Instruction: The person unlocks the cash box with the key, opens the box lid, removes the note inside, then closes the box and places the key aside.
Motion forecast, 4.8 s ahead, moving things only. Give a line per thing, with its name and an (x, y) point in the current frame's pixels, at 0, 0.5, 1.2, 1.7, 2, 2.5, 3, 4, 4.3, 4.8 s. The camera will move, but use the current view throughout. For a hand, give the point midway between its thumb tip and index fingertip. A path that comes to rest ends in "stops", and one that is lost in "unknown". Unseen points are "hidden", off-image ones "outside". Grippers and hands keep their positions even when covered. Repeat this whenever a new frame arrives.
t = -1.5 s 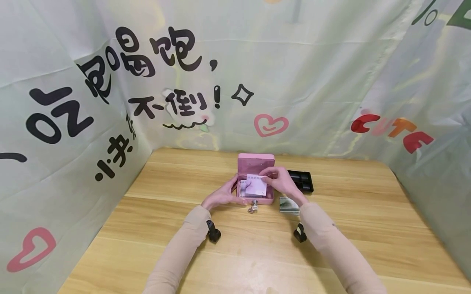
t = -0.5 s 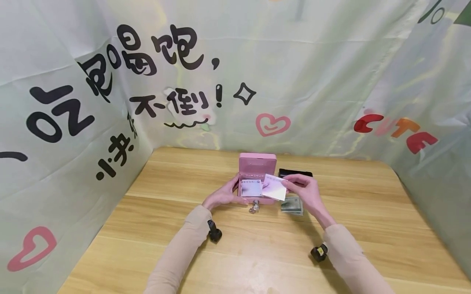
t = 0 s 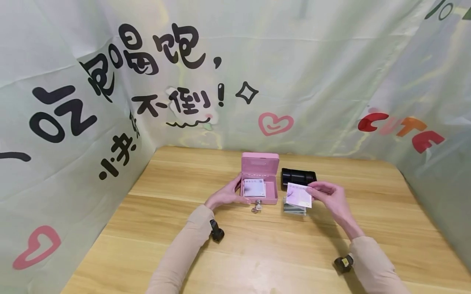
folded pink-purple banknote: (299, 196) (316, 202) (322, 207) (320, 208) stops
right hand: (312, 189) (329, 196) (334, 199) (333, 201) (332, 201) (331, 201) (329, 201) (334, 194) (333, 190) (321, 190)

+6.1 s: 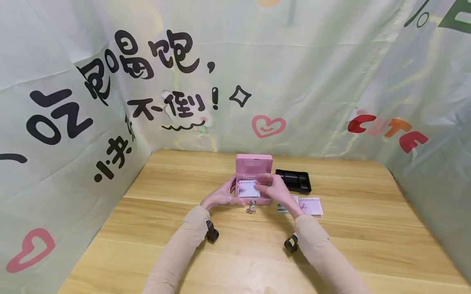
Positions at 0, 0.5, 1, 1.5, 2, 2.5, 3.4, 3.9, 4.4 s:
folded pale blue banknote: (249, 189) (249, 189) (249, 188) (248, 189) (246, 188) (245, 187) (246, 186) (251, 183) (260, 186)
right hand: (259, 183) (255, 181) (256, 182) (256, 182) (254, 181) (249, 181) (251, 181) (257, 177) (265, 181)

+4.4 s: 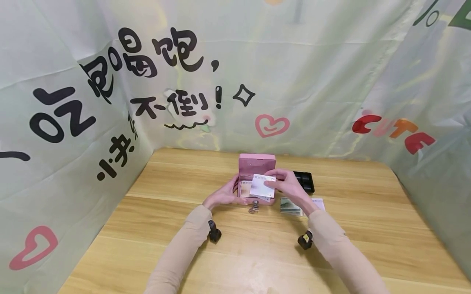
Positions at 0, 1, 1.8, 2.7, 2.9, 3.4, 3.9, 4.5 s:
folded pale blue banknote: (263, 186) (294, 205) (323, 208) (339, 204) (341, 205) (341, 207) stops
right hand: (269, 181) (299, 199) (327, 201) (342, 199) stops

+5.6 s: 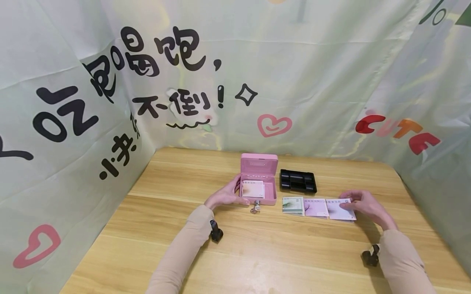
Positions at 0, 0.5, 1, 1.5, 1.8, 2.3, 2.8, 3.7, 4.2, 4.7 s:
right hand: (345, 203) (351, 201) (348, 191) (316, 187) (293, 186) (269, 184) (262, 183) (262, 184) (260, 181) (254, 182)

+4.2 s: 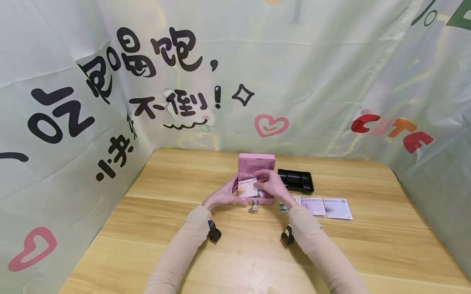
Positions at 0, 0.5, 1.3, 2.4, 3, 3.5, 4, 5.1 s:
folded pale orange banknote: (248, 188) (247, 188) (248, 188) (258, 184) (272, 187) (288, 195) (312, 204) (358, 204)
right hand: (258, 181) (252, 182) (252, 184) (263, 178) (277, 179) (291, 188) (314, 197) (367, 199)

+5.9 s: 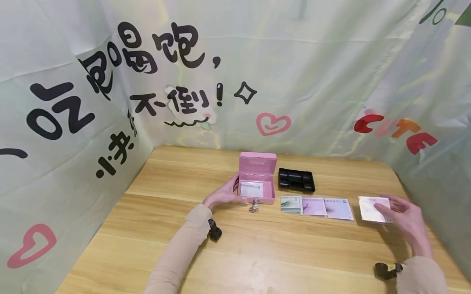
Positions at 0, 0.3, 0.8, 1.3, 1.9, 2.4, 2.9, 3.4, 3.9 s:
folded pale orange banknote: (375, 210) (372, 210) (368, 210) (365, 210) (365, 211) (368, 213) stops
right hand: (380, 202) (386, 203) (379, 202) (377, 202) (377, 204) (381, 205) (372, 200) (340, 195) (303, 193)

